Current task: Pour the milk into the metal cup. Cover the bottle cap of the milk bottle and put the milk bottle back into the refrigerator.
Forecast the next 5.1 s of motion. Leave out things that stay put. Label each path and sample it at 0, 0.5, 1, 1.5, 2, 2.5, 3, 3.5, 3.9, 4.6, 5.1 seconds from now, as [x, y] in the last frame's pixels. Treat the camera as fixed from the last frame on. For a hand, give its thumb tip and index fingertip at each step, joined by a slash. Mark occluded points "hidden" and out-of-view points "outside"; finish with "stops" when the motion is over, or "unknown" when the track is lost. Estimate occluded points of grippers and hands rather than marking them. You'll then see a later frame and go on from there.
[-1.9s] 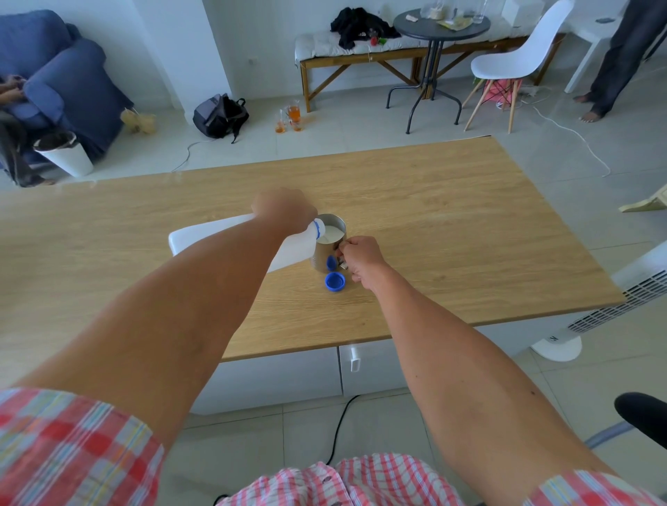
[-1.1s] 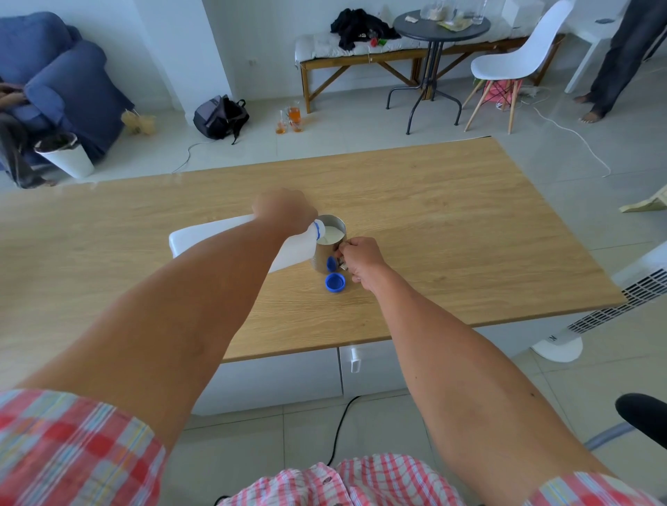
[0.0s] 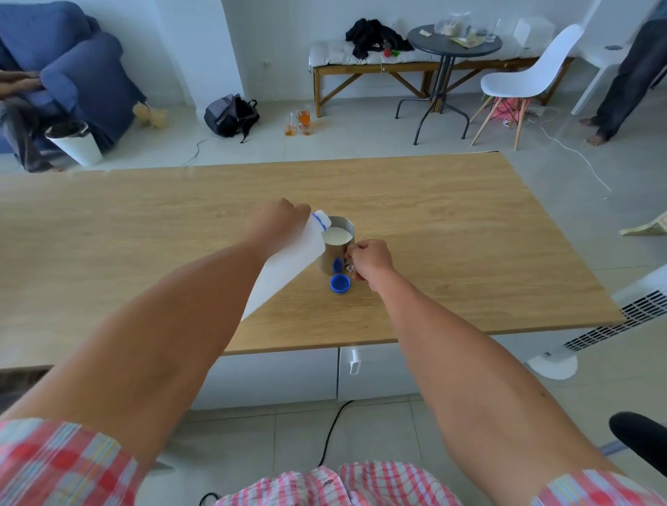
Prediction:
white plastic milk bottle: [281, 261] [274, 240] [277, 245] [277, 248] [275, 249] [275, 250] [276, 250] [277, 250] [278, 250] [268, 244] [248, 248]
blue bottle cap: [340, 283] [340, 283] [339, 284] [322, 227] [280, 183] [263, 193] [261, 197] [259, 194] [257, 191] [256, 186] [228, 181]
left hand: [296, 208]/[288, 229] [245, 197]/[244, 217] [241, 222]/[250, 248] [240, 225]/[253, 251] [240, 225]/[249, 244] [241, 225]/[243, 243] [236, 227]/[247, 244] [234, 225]/[246, 247] [233, 228]/[254, 248] [223, 217]/[225, 242] [195, 216]/[198, 248]
right hand: [353, 248]/[348, 259] [342, 282]/[354, 285] [328, 286]/[342, 287] [316, 244]/[322, 229] [279, 200]/[275, 177] [276, 206]/[251, 193] [238, 185]/[284, 187] [242, 188]/[281, 192] [244, 185]/[279, 196] [301, 252]/[291, 266] [284, 251]/[264, 262]

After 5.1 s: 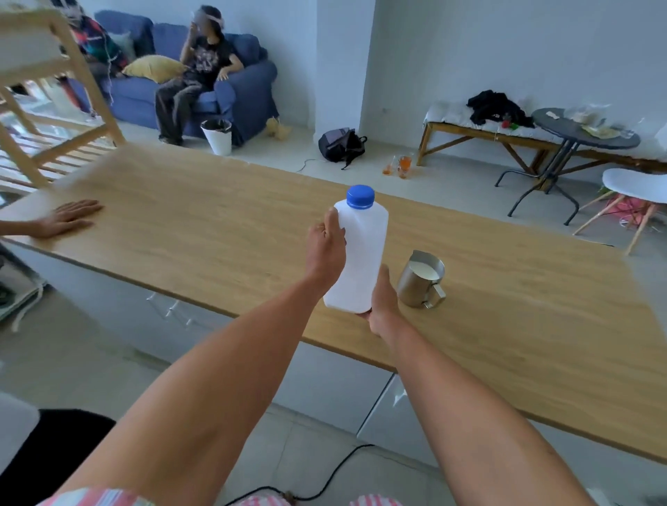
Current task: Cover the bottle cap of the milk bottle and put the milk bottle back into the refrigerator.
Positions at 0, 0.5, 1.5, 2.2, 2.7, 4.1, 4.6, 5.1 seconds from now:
white plastic milk bottle: [357, 254] [280, 284] hidden hidden hidden hidden hidden hidden
blue bottle cap: [361, 195] [257, 221] hidden hidden hidden hidden hidden hidden
left hand: [334, 214]/[328, 239] [238, 261]/[258, 286] unknown
right hand: [381, 267]/[358, 271] [301, 290]/[288, 306] unknown

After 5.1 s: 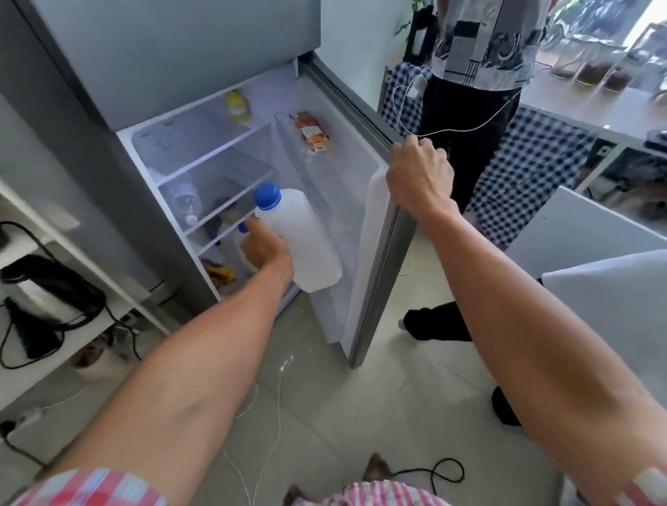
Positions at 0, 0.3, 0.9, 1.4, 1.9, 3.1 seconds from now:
white plastic milk bottle: [299, 239] [316, 236] [346, 245] [346, 245] [346, 245] hidden
blue bottle cap: [267, 195] [280, 214] [328, 217] [347, 211] [347, 211] hidden
grey lower refrigerator door: [354, 214] [362, 196] [367, 187] [361, 193] [320, 218] [287, 185]
left hand: [255, 217]/[275, 223] [275, 233]/[291, 224] [321, 237]/[334, 238] [323, 229]/[331, 238] [271, 203]/[280, 211] [196, 159]/[170, 140]
right hand: [406, 149]/[410, 153] [411, 140]/[419, 153] [411, 141]/[422, 144] [404, 143]/[414, 151] [334, 155]/[354, 141] [230, 156]/[214, 121]

